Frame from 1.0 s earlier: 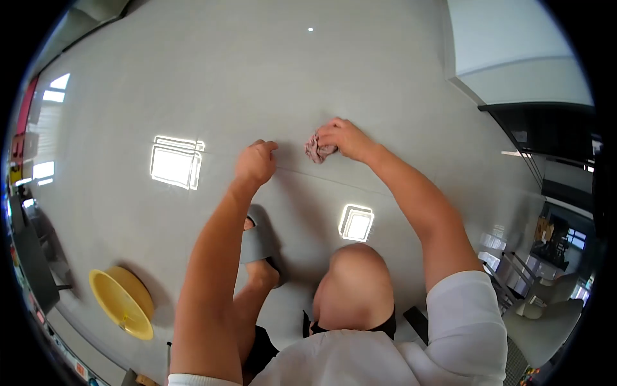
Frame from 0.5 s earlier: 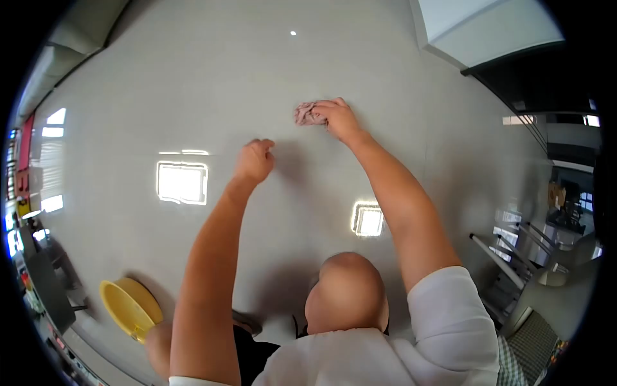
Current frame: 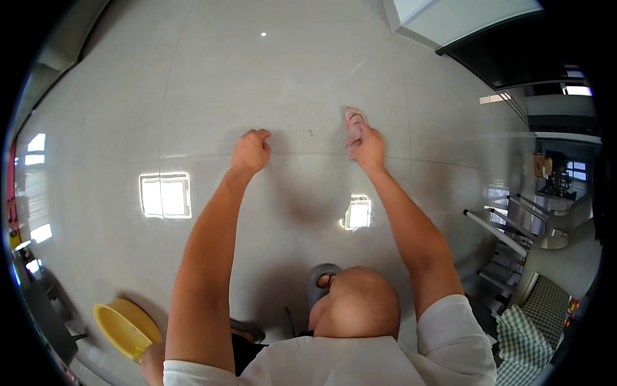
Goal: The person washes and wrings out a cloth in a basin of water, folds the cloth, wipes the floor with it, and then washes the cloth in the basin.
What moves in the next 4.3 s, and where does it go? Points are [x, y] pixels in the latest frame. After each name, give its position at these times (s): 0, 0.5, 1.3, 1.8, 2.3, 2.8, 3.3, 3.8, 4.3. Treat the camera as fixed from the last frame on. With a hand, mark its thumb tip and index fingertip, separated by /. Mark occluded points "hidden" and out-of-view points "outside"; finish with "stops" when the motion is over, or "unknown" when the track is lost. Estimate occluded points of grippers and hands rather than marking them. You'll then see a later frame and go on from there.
pink cloth: [355, 126] [244, 113] [154, 170] [170, 177] [143, 209] [110, 315] [117, 322] [110, 314] [112, 276]
yellow plastic basin: [128, 329] [128, 329] [128, 329] [128, 329] [128, 329] [128, 329] [128, 329] [122, 319] [119, 290]
left hand: [261, 143]/[267, 136] [199, 160]/[204, 150] [137, 195]/[140, 183] [159, 190]/[161, 178] [146, 223]/[148, 209] [116, 322]/[110, 314] [139, 341]/[132, 334] [126, 329]/[118, 321] [119, 292]/[116, 287]
right hand: [349, 140]/[354, 126] [238, 136]/[247, 120] [168, 167]/[158, 168] [179, 181]/[173, 163] [151, 211]/[150, 207] [113, 311]/[110, 310] [117, 315]/[117, 312] [117, 302]/[119, 297] [115, 267]/[117, 264]

